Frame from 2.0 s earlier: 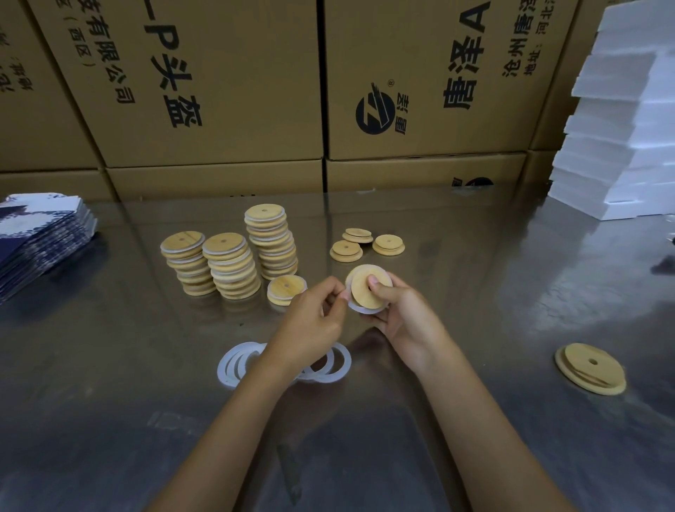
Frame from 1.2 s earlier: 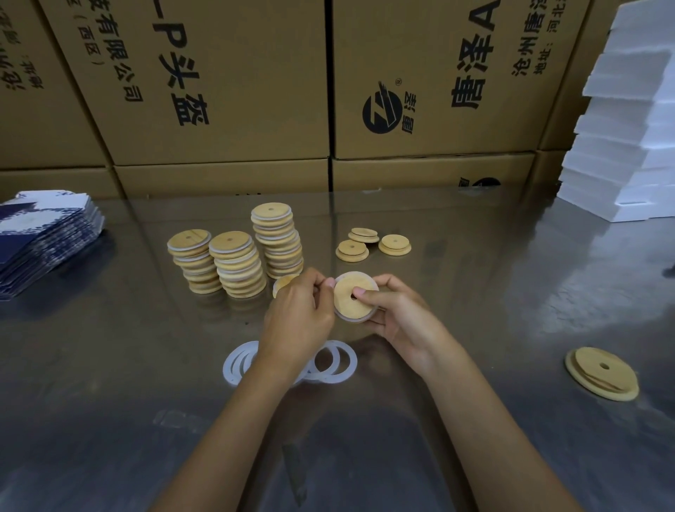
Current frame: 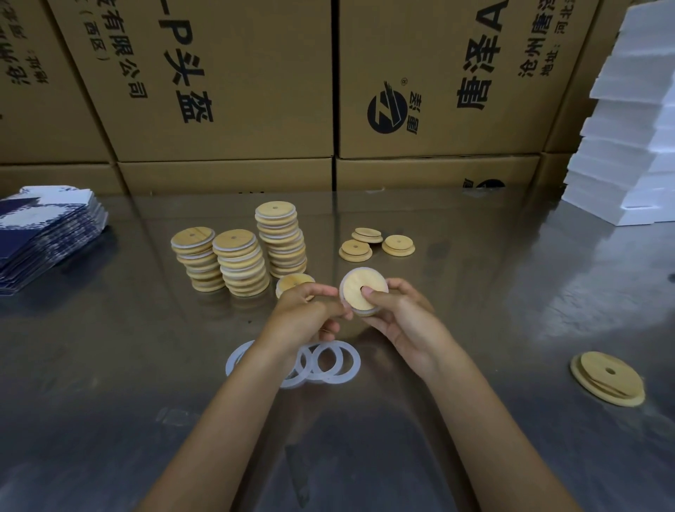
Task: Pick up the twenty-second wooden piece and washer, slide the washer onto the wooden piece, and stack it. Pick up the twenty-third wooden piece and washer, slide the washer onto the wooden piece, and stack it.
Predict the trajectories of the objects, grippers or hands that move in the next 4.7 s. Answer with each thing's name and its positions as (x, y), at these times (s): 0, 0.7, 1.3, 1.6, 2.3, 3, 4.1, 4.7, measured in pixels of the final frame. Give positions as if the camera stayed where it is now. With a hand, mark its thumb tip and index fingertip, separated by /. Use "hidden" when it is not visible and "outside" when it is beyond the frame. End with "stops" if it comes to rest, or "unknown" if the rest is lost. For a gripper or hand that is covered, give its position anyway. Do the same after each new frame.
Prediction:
round wooden lid with white washer: (364, 290) (364, 291) (350, 290) (310, 278) (303, 280) (296, 273) stops
round wooden lid: (399, 246) (399, 246) (399, 246) (399, 246) (399, 246) (399, 246) (407, 252) (359, 283)
left hand: (350, 305)/(340, 292) (351, 304)/(352, 308) (336, 295)/(328, 283) (306, 285)/(292, 276) (307, 297)/(309, 281) (346, 305)/(354, 301) (346, 306)/(353, 305) (320, 317)/(341, 325)
right hand: (361, 292)/(370, 284) (359, 291)/(365, 279) (351, 293)/(351, 291) (353, 291)/(355, 286) (358, 293)/(354, 291) (413, 266)/(405, 258) (400, 260)/(422, 241) (362, 283)/(358, 285)

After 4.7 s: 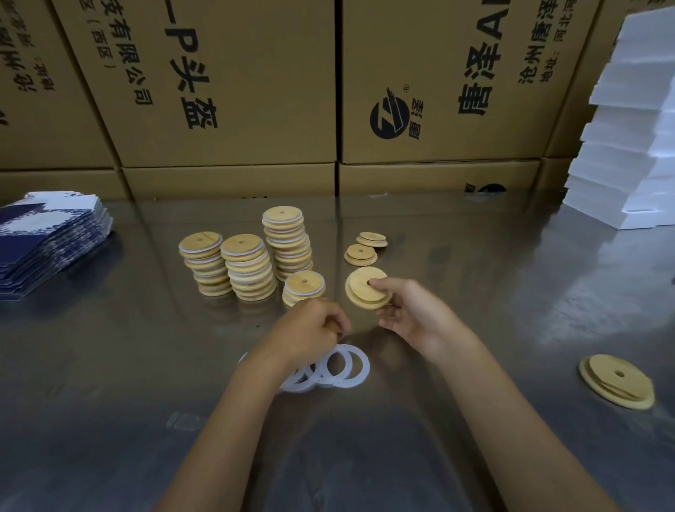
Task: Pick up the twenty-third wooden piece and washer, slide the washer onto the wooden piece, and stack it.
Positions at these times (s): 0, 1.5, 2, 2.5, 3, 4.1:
round wooden lid: (368, 287) (361, 304) (360, 310) (363, 304) (369, 302) (373, 292)
white ring washer: (333, 365) (357, 303) (355, 308) (358, 303) (364, 302) (370, 292)
left hand: (328, 321)/(349, 329) (347, 287)/(347, 281) (338, 289)/(353, 281) (338, 291)/(345, 286) (343, 298)/(345, 290) (355, 301)/(361, 275)
right hand: (369, 288)/(365, 289) (362, 278)/(343, 289) (354, 305)/(342, 298) (362, 291)/(345, 290) (369, 288)/(352, 289) (377, 285)/(365, 280)

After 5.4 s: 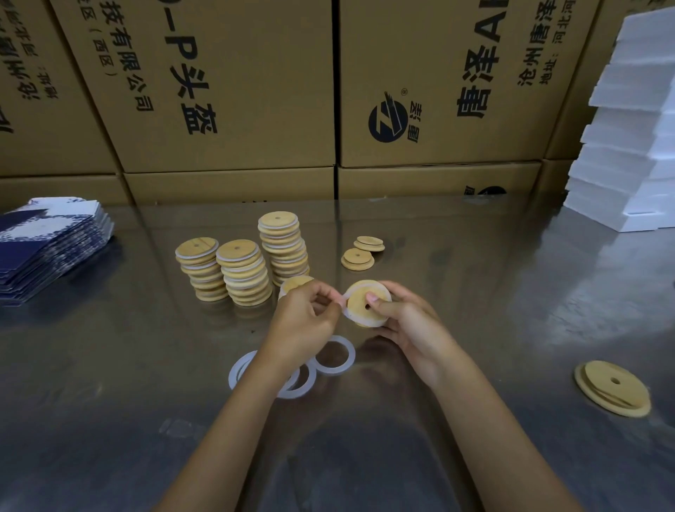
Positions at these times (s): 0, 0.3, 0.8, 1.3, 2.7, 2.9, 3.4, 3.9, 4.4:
round wooden lid: (367, 303) (369, 304) (366, 301) (357, 304) (371, 298) (372, 298) (384, 292) (362, 296) (360, 294)
white ring washer: (366, 303) (368, 305) (365, 301) (357, 304) (370, 299) (370, 299) (383, 292) (361, 296) (360, 294)
left hand: (339, 303)/(345, 305) (342, 306)/(348, 308) (347, 304)/(345, 313) (333, 296)/(331, 306) (346, 294)/(347, 315) (346, 294)/(346, 313) (369, 315)/(377, 325) (338, 292)/(340, 298) (347, 294)/(347, 310)
right hand: (366, 299)/(358, 290) (367, 297)/(359, 290) (362, 304)/(370, 289) (354, 307)/(364, 292) (369, 288)/(361, 286) (370, 287)/(361, 285) (381, 281)/(382, 283) (363, 295)/(367, 293) (360, 293)/(372, 297)

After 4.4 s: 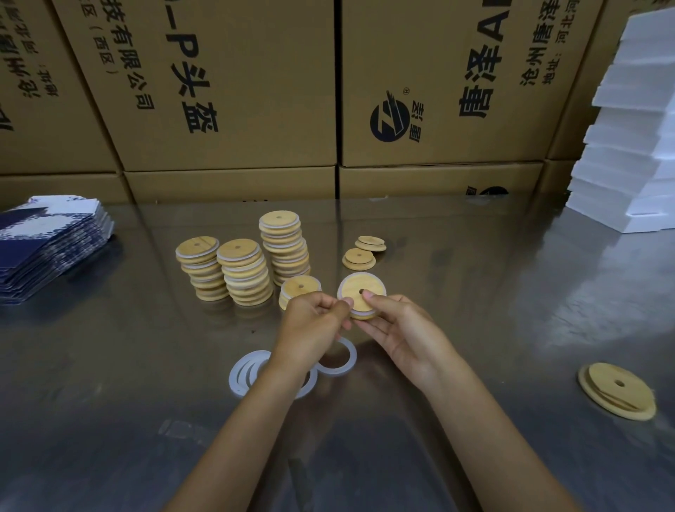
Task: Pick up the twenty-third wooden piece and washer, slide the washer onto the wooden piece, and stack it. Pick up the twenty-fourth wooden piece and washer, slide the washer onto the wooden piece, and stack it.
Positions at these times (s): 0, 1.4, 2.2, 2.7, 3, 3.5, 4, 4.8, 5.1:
round wooden lid: (362, 295) (332, 290) (306, 285) (298, 281) stops
white ring washer: (362, 295) (332, 291) (305, 286) (298, 284) stops
round wooden lid: (370, 243) (370, 243) (370, 243) (370, 243) (370, 243) (374, 248) (379, 281) (364, 312) (368, 310)
left hand: (349, 294)/(349, 311) (349, 305)/(324, 271) (305, 298)/(299, 280) (340, 313)/(347, 301) (325, 302)/(333, 295) (324, 300)/(332, 293) (323, 305)/(330, 298) (349, 313)/(350, 296) (351, 312)/(349, 303)
right hand: (361, 294)/(374, 297) (353, 301)/(348, 298) (378, 295)/(372, 295) (375, 289)/(381, 268) (384, 263)/(388, 236) (383, 264)/(387, 251) (382, 282)/(391, 281) (368, 324)/(357, 284) (360, 315)/(353, 302)

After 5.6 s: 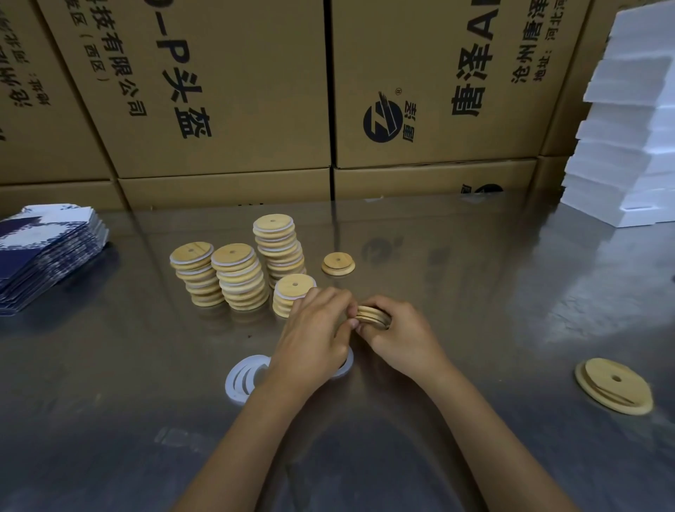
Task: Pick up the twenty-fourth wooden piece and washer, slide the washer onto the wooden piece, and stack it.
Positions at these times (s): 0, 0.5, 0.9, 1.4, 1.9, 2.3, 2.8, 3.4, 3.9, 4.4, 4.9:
round wooden lid: (372, 317) (370, 316) (384, 308) (362, 329) (351, 330) (353, 327) (356, 320) (353, 305) (363, 302) (366, 304) (374, 308)
white ring washer: (339, 361) (339, 361) (335, 357) (364, 336) (353, 323) (351, 321) (354, 316) (352, 301) (362, 302) (366, 304) (373, 311)
left hand: (354, 321)/(353, 317) (348, 315)/(346, 314) (336, 336)/(349, 330) (352, 313)/(359, 312) (335, 303)/(349, 302) (330, 307)/(342, 305) (329, 308)/(336, 304) (332, 301)/(336, 295) (336, 301)/(340, 305) (344, 308)/(347, 311) (346, 315)/(351, 319)
right hand: (356, 321)/(353, 315) (363, 322)/(357, 318) (376, 308)/(377, 294) (362, 296)/(339, 312) (348, 313)/(335, 312) (355, 310)/(339, 310) (362, 304)/(347, 305) (365, 299)/(353, 289) (366, 302)/(357, 297) (364, 305)/(363, 301) (370, 302)/(361, 297)

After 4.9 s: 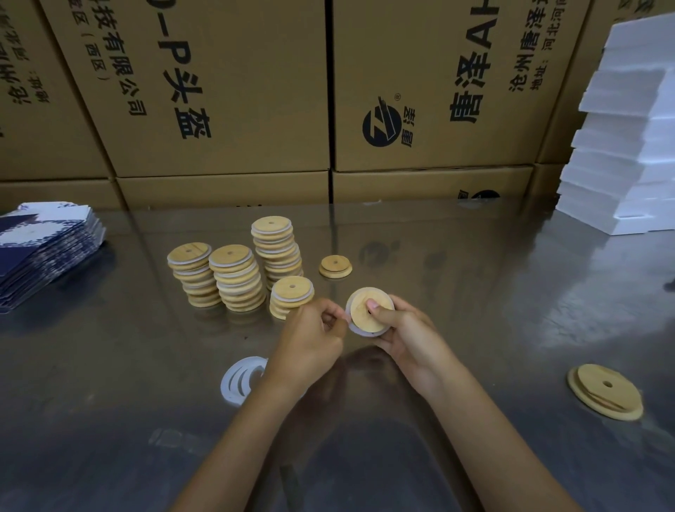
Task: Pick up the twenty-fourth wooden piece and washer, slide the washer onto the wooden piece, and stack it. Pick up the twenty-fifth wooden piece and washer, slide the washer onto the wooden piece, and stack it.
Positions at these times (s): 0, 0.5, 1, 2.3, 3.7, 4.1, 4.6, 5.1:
round wooden lid: (370, 311) (368, 308) (367, 310) (360, 312) (325, 284) (287, 282) (293, 277) (295, 282)
white ring washer: (369, 314) (367, 308) (366, 309) (360, 312) (325, 285) (287, 283) (293, 278) (295, 284)
left hand: (342, 318)/(348, 321) (346, 313)/(351, 320) (345, 307)/(348, 316) (339, 304)/(341, 309) (340, 301)/(313, 269) (293, 293)/(271, 266) (316, 311)/(317, 295) (361, 327)/(360, 317)
right hand: (366, 305)/(358, 300) (365, 303)/(371, 301) (366, 303)/(365, 303) (357, 312)/(359, 300) (370, 291)/(351, 295) (378, 291)/(359, 297) (377, 307)/(365, 305) (345, 268)/(351, 263)

